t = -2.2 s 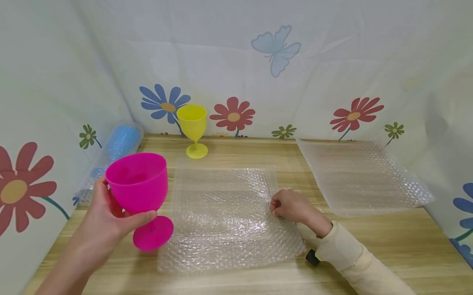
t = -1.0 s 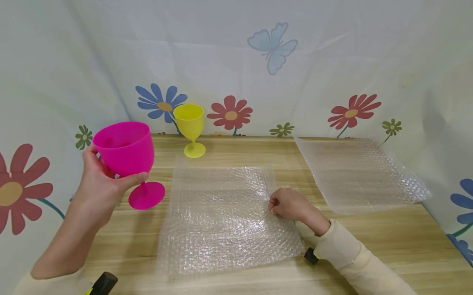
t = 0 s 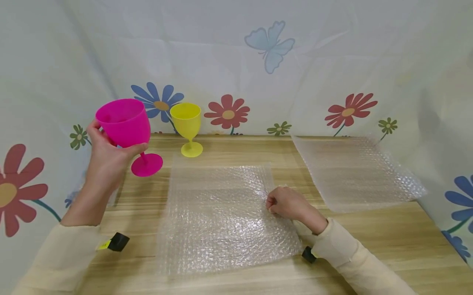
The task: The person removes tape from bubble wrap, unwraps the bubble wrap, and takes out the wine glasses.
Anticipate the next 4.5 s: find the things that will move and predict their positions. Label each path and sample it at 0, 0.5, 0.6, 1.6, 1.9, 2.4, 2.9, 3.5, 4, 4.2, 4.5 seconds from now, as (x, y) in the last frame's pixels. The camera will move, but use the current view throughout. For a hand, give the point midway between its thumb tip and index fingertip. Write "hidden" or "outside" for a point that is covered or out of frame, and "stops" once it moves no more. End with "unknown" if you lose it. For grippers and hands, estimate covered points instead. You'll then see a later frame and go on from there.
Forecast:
pink plastic wine glass: (129, 133) (134, 128) (136, 128) (148, 132) (152, 132) (154, 133) stops
clear bubble wrap sheet: (222, 216) (222, 216) (222, 216) (222, 216) (222, 216) (222, 216) (223, 216) (233, 207) (257, 191) (270, 181) (291, 165)
left hand: (126, 127) (131, 123) (133, 123) (143, 126) (146, 127) (149, 129) stops
right hand: (266, 208) (266, 208) (266, 208) (266, 208) (266, 208) (266, 208) (265, 208) (274, 192) (296, 177) (314, 169) (338, 156)

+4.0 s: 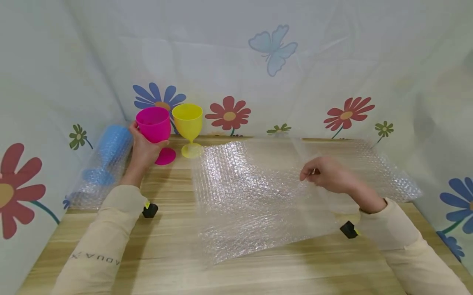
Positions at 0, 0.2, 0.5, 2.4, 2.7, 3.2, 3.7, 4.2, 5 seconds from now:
clear bubble wrap sheet: (260, 193) (273, 182) (294, 166) hidden (346, 171) stops
left hand: (151, 131) (151, 131) (151, 131) (151, 131) (151, 131) (151, 132) (139, 142) (114, 141) (108, 159)
right hand: (298, 179) (315, 171) (339, 158) unknown

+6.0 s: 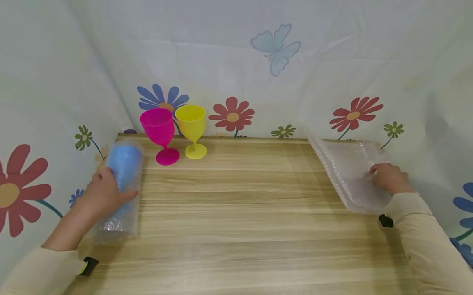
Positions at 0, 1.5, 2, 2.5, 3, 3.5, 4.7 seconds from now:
bubble-wrapped blue wine glass: (120, 188) (187, 218) (200, 214) (206, 212) (209, 210) stops
left hand: (120, 181) (188, 203) (194, 197) (201, 196) (205, 196) stops

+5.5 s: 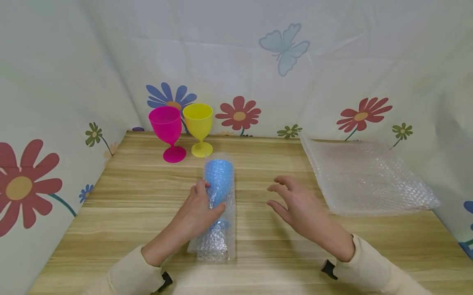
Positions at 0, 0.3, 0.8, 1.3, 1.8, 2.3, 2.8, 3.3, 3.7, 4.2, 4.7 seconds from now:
bubble-wrapped blue wine glass: (217, 207) (217, 207) (218, 208) (219, 208) (225, 208) (231, 209) (234, 209) (238, 209) (242, 209) (246, 210) (249, 210)
left hand: (213, 193) (213, 193) (213, 193) (214, 190) (219, 194) (220, 198) (221, 202) (222, 196) (228, 198) (234, 195) (236, 196)
right hand: (263, 195) (249, 203) (224, 220) (219, 222) (227, 217) (234, 222) (235, 217) (239, 218) (240, 222) (241, 223) (250, 223)

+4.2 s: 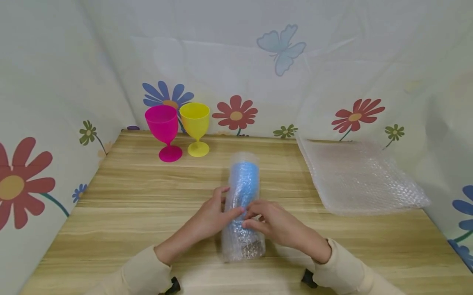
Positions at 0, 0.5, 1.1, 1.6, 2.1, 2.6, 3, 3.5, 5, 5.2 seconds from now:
left hand: (230, 194) (233, 196) (234, 204) (228, 198) (229, 201) (239, 203) (241, 203) (236, 203) stops
right hand: (238, 222) (246, 222) (243, 213) (245, 209) (242, 212) (248, 217) (243, 216) (244, 218) (242, 210) (244, 209)

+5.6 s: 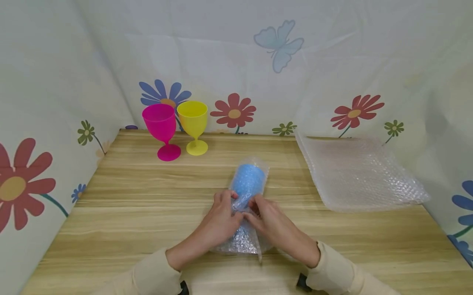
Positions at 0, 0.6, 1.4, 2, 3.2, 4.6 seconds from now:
left hand: (235, 204) (233, 201) (234, 202) (235, 197) (239, 191) (238, 182)
right hand: (242, 209) (243, 206) (245, 204) (251, 202) (268, 203) (254, 183)

